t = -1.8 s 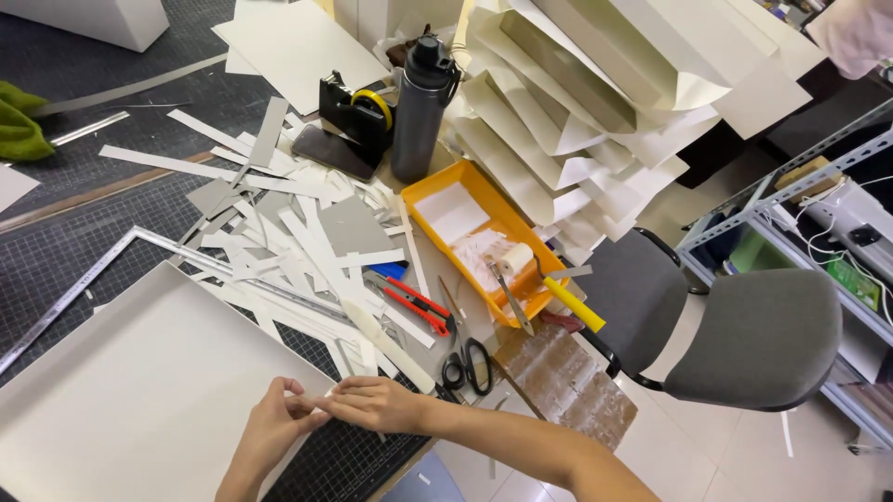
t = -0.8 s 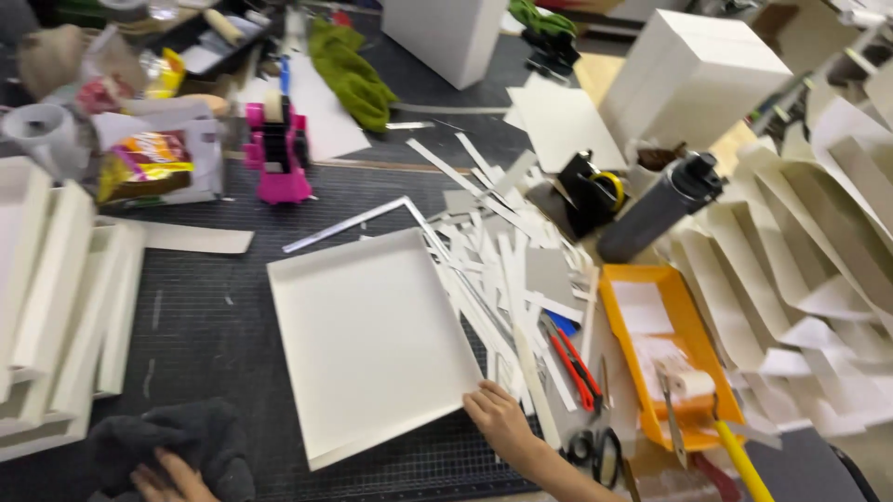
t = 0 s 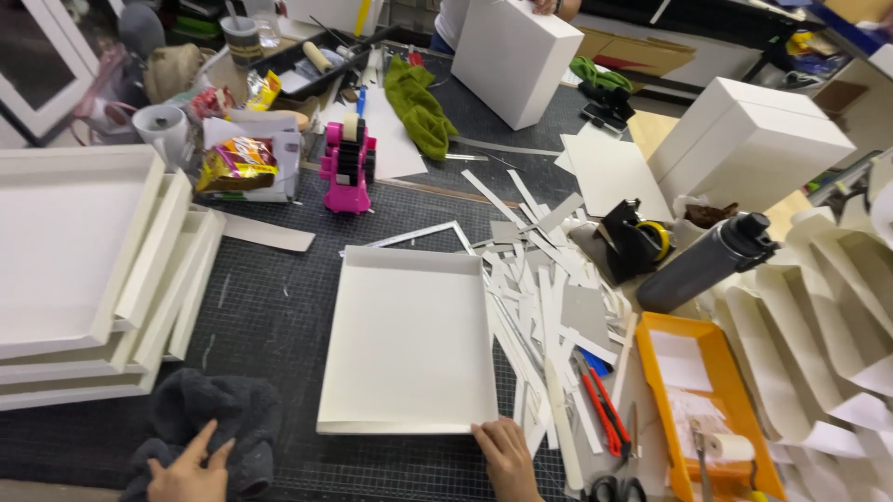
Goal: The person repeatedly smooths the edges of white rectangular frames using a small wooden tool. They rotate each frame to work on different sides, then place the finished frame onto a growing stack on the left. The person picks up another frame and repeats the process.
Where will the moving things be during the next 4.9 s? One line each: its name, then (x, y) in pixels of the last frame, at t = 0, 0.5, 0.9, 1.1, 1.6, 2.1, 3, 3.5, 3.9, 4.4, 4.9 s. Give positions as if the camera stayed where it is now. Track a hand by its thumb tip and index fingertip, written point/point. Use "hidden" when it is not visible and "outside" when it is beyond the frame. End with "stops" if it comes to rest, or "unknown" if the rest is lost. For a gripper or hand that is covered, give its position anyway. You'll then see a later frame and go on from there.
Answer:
cream flat smoothing tool: (562, 421) (562, 421) (562, 421) (562, 421) (562, 421) (562, 421) (562, 421) (554, 405) (564, 395) (428, 447) (423, 440)
left hand: (226, 440)/(208, 421) (322, 427)/(323, 401) (461, 429)/(462, 434) (459, 426)/(465, 439) (416, 432)/(427, 436) (400, 430)/(406, 439) (325, 426)/(322, 435) (329, 429)/(326, 432) (396, 489)/(387, 480) outside/(425, 440) outside/(422, 434)
right hand: (487, 436)/(474, 424) (487, 435)/(472, 426) (483, 434)/(474, 429) (484, 432)/(474, 434) (495, 435)/(475, 434) (433, 429)/(426, 445) (399, 428)/(390, 446) (518, 422)/(517, 412) (557, 425)/(570, 408) (424, 490)/(433, 450) (434, 482)/(437, 443)

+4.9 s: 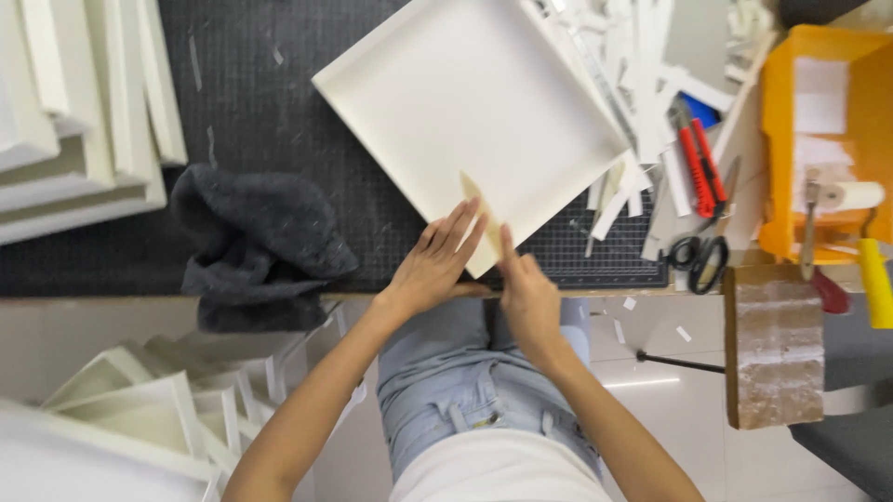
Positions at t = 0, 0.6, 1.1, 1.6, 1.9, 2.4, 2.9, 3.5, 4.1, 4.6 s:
white cardboard tray frame: (472, 119) (475, 117) (475, 117) (457, 122) (429, 44) (519, 59) (537, 72) (544, 78) (525, 60) (523, 59)
cream flat smoothing tool: (486, 220) (638, 166) (648, 181) (622, 236) (545, 197) (511, 228) (540, 171) (545, 161) (550, 150) (564, 138)
left hand: (487, 292)/(491, 217) (326, 213)/(233, 172) (260, 221)/(199, 174) (348, 129)/(308, 99) (358, 140)/(269, 100) (420, 188)/(381, 161) (447, 200)/(403, 159) (445, 190)/(407, 163) (429, 202)/(417, 152) (421, 174)/(421, 151)
right hand: (506, 262)/(508, 225) (651, 172)/(650, 148) (680, 187)/(638, 186) (638, 231)/(612, 210) (560, 215)/(552, 191) (498, 216)/(483, 198) (520, 173)/(514, 151) (548, 146)/(545, 139) (533, 145)/(525, 129) (555, 121)/(550, 108)

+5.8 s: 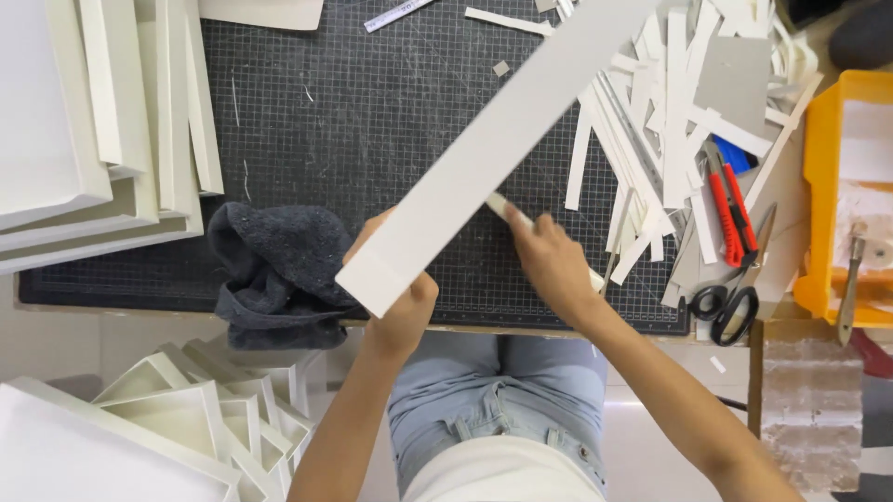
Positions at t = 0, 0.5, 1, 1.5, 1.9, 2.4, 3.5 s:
white cardboard tray frame: (502, 139) (475, 170) (462, 179) (453, 192) (446, 203) (449, 202) (457, 186)
cream flat smoothing tool: (537, 237) (539, 245) (495, 288) (499, 283) (481, 296) (491, 295) (523, 262)
left hand: (424, 247)/(404, 210) (408, 241)/(381, 227) (405, 246)/(387, 234) (398, 250)/(390, 240) (387, 257)/(384, 248) (408, 246)/(381, 230) (412, 232)/(362, 220)
right hand: (524, 221)/(513, 202) (509, 246)/(498, 230) (479, 285)/(464, 268) (483, 279)/(468, 265) (468, 300)/(452, 282) (467, 302)/(458, 284) (502, 253)/(491, 233)

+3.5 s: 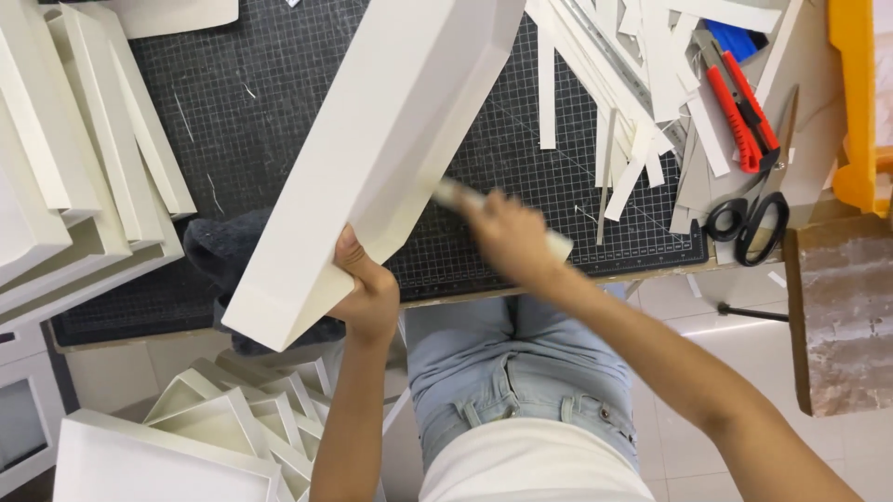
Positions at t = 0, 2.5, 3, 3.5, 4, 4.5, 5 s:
white cardboard tray frame: (384, 153) outside (191, 496) stops
white cardboard tray frame: (25, 174) (25, 174) outside (157, 26) (451, 118) stops
cream flat smoothing tool: (500, 218) hidden (726, 174) stops
left hand: (347, 215)/(285, 214) outside outside/(11, 228) (216, 202)/(239, 199) (538, 211)/(569, 201) (523, 242)/(582, 200) (574, 239)/(607, 217)

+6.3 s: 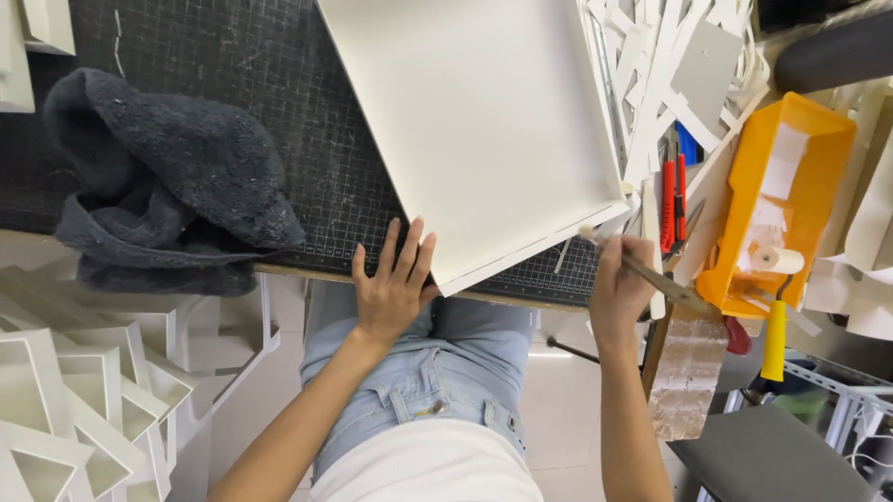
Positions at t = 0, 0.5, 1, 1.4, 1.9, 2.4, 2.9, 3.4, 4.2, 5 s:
white cardboard tray frame: (474, 125) (477, 136) (463, 148) (463, 147) (472, 149) (422, 146) (421, 128) (414, 114) (415, 112) (420, 143)
wooden-handled glue brush: (646, 272) (563, 292) (511, 354) (514, 340) (604, 313) (631, 311) (660, 250) (642, 222) (647, 236) (566, 270)
left hand: (445, 294)/(436, 236) (445, 295)/(436, 235) (443, 295)/(430, 236) (440, 298)/(430, 237) (441, 296)/(430, 237) (408, 301)/(387, 252) (415, 301)/(384, 253) (420, 293)/(384, 252) (422, 293)/(384, 251) (409, 294)/(384, 244)
right hand: (607, 241)/(598, 247) (529, 264)/(522, 277) (459, 313)/(460, 319) (472, 301)/(466, 309) (554, 273)/(538, 281) (603, 274)/(581, 280) (623, 214)/(605, 221) (614, 199)/(599, 207) (633, 204)/(616, 212) (533, 243)/(524, 256)

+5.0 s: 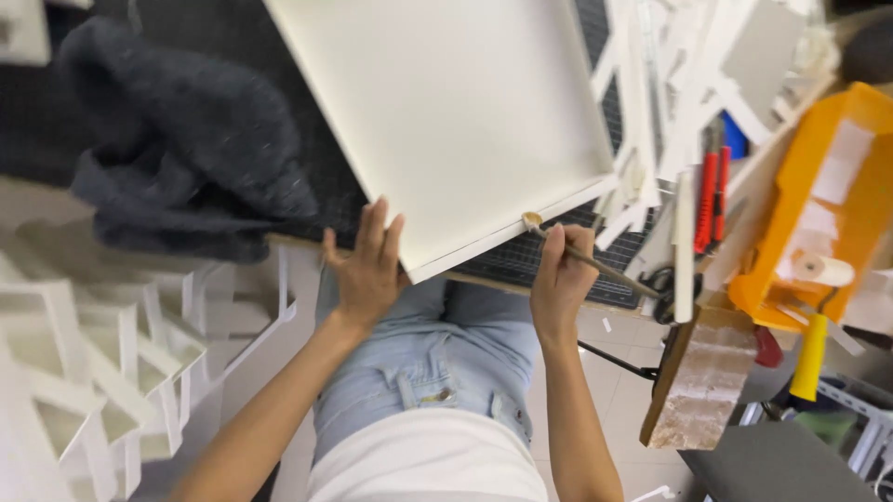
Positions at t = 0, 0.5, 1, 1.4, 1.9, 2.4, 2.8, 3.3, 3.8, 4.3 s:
white cardboard tray frame: (446, 112) (462, 118) (438, 71) (448, 67) (446, 79) (460, 90) (457, 91) (443, 81) (459, 78) (476, 77)
cream flat smoothing tool: (684, 248) (684, 248) (684, 248) (680, 229) (609, 197) (449, 270) (622, 185) (646, 204) stops
wooden-handled glue brush: (592, 259) (560, 294) (788, 285) stops
left hand: (424, 272)/(402, 219) (418, 271)/(405, 216) (504, 251)/(524, 188) (523, 217)/(547, 161) (537, 231)/(537, 178) (530, 110)/(538, 165) (555, 175)/(536, 168) (542, 235)/(559, 194) (505, 248)/(527, 215) (508, 229)/(523, 224)
right hand: (559, 228)/(548, 241) (504, 267)/(497, 282) (836, 303)/(827, 257) (678, 247)/(716, 226) (610, 219)/(631, 189) (468, 296)/(460, 263) (624, 204)/(639, 176) (580, 245)/(567, 225) (576, 262)/(569, 249) (555, 225)/(545, 238)

